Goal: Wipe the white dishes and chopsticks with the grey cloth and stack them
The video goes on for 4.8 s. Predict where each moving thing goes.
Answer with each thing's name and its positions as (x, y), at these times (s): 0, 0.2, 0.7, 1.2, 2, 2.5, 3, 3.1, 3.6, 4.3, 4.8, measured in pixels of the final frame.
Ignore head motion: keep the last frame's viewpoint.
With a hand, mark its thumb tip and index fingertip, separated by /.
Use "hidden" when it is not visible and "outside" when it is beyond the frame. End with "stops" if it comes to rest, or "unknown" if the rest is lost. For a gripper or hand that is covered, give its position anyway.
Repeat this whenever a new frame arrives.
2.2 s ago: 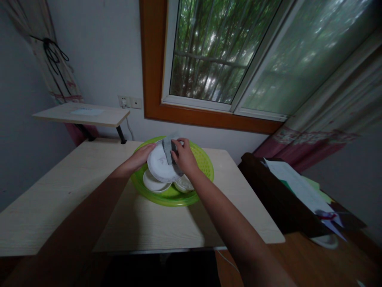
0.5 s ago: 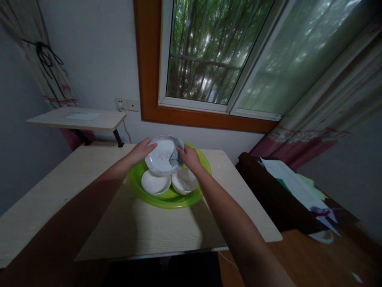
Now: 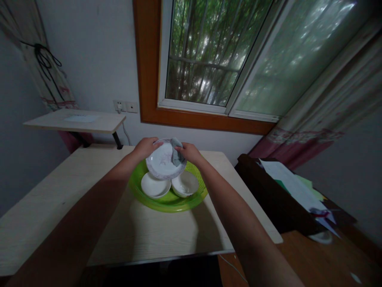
white plate with floral pattern: (166, 159) (167, 160) (165, 159) (161, 151) (165, 154) (162, 146) (169, 156) (167, 156) (164, 152) (168, 149) (168, 149)
left hand: (163, 143)/(161, 147) (165, 144)/(162, 147) (161, 143)/(159, 148) (151, 138)/(150, 144) (158, 142)/(157, 147) (150, 138)/(150, 143) (158, 143)/(157, 146) (159, 145)/(158, 146) (154, 139)/(153, 144) (157, 143)/(157, 145) (155, 140)/(155, 145)

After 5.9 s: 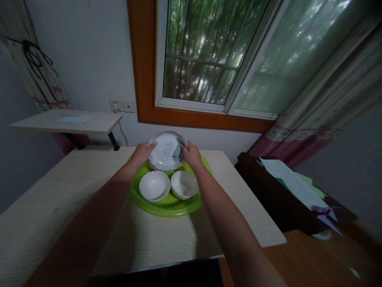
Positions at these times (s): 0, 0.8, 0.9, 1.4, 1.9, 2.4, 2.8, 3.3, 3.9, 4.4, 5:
white plate with floral pattern: (167, 151) (165, 145) (167, 145) (167, 152) (162, 145) (168, 148) (166, 149) (164, 143) (169, 149) (165, 153) (166, 147)
left hand: (157, 143)/(156, 148) (153, 140)/(152, 145) (155, 142)/(154, 148) (157, 144)/(155, 151) (149, 139)/(149, 146) (157, 143)/(157, 145) (154, 142)/(155, 147) (151, 140)/(152, 143) (157, 145)/(156, 146) (154, 141)/(154, 145) (154, 143)/(154, 143)
right hand: (182, 145)/(181, 146) (177, 148)/(176, 149) (180, 147)/(179, 148) (181, 146)/(181, 147) (175, 148)/(173, 149) (182, 145)/(182, 146) (181, 145)/(180, 147) unknown

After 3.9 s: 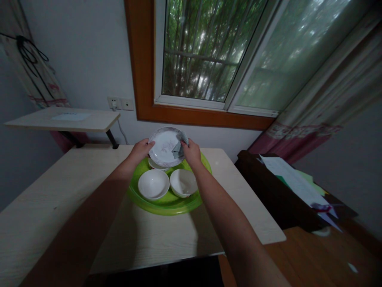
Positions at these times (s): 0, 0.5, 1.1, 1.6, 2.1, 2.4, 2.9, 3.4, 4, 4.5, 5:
white plate with floral pattern: (168, 147) (164, 151) (165, 145) (165, 154) (160, 144) (164, 144) (166, 150) (162, 143) (167, 149) (165, 149) (166, 143)
grey cloth: (180, 146) (176, 147) (178, 147) (177, 149) (171, 152) (176, 148) (178, 147) (173, 149) (179, 146) stops
left hand: (155, 143)/(155, 145) (152, 139)/(152, 143) (152, 141)/(152, 141) (156, 142)/(156, 146) (145, 137)/(147, 142) (150, 139)/(152, 142) (156, 142)/(156, 146) (148, 137)/(149, 142) (154, 142)/(154, 145) stops
right hand: (182, 142)/(181, 144) (177, 144)/(177, 146) (179, 145)/(178, 146) (178, 144)/(178, 147) (171, 150)/(169, 151) (177, 146)/(176, 147) (180, 143)/(180, 145) (174, 147)/(172, 147) (181, 143)/(180, 144) (179, 144)/(178, 146) unknown

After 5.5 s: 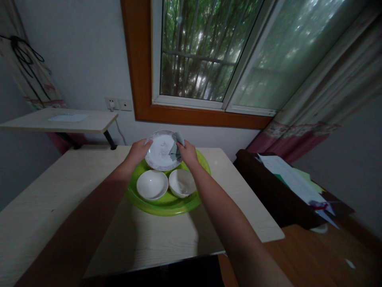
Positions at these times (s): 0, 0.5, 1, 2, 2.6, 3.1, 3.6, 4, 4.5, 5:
white plate with floral pattern: (164, 151) (160, 144) (165, 149) (162, 146) (163, 155) (160, 148) (164, 149) (161, 157) (158, 149) (164, 151)
grey cloth: (176, 146) (171, 151) (178, 147) (173, 151) (176, 148) (171, 152) (177, 146) (173, 149) (170, 153) (177, 147)
left hand: (152, 141)/(152, 146) (145, 137)/(145, 142) (152, 143)/(152, 147) (146, 138)/(147, 144) (153, 142)/(152, 148) (144, 138)/(145, 144) (152, 142)/(151, 144) (153, 141)/(151, 148) (144, 137)/(142, 139) (155, 144)/(154, 146)
right hand: (178, 143)/(177, 146) (170, 150)/(168, 149) (179, 144)/(179, 146) (173, 149)/(171, 150) (176, 144)/(176, 148) (171, 151)/(168, 152) (179, 143)/(178, 146) (173, 146)/(173, 149) (170, 152)/(169, 153) (178, 144)/(178, 146)

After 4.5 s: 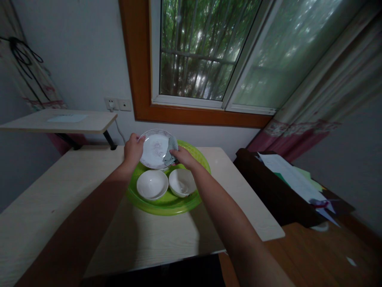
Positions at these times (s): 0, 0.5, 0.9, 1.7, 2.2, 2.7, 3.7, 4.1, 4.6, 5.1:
grey cloth: (170, 153) (176, 146) (175, 146) (168, 141) (156, 147) (165, 139) (155, 150) (159, 145) (166, 144) (158, 151)
left hand: (143, 137)/(141, 139) (155, 144)/(154, 146) (150, 141)/(150, 147) (149, 145)/(152, 145) (149, 141)/(150, 145) (153, 141)/(155, 145) (151, 139)/(151, 144) (153, 140)/(155, 144) (149, 138)/(149, 144) (141, 134)/(142, 140)
right hand: (170, 151)/(168, 153) (178, 143)/(178, 146) (176, 145)/(176, 147) (172, 147)/(175, 136) (156, 159)/(152, 155) (163, 151)/(163, 142) (155, 161)/(149, 154) (156, 157)/(153, 150) (165, 147)/(166, 143) (159, 156)/(158, 157)

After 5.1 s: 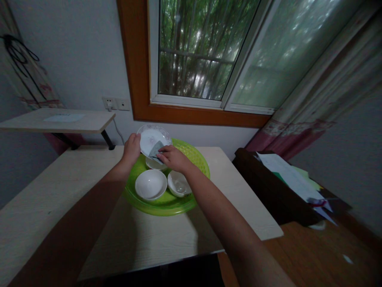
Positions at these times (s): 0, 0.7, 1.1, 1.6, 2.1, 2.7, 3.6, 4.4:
white plate with floral pattern: (155, 142) (163, 152) (161, 147) (157, 143) (163, 149) (164, 151) (159, 145) (164, 152)
grey cloth: (156, 151) (157, 145) (169, 140) (156, 156) (151, 151) (161, 140) (151, 156) (164, 139)
left hand: (140, 134)/(141, 140) (152, 140)/(152, 145) (148, 138)/(149, 143) (142, 135)/(143, 141) (149, 139)/(150, 144) (152, 140)/(152, 145) (145, 136)/(146, 142) (153, 140)/(154, 145)
right hand: (158, 156)/(157, 157) (156, 154)/(154, 145) (166, 148)/(170, 145) (157, 156)/(160, 159) (153, 161)/(148, 156) (164, 149)/(162, 140) (155, 161)/(151, 159) (166, 147)/(167, 139)

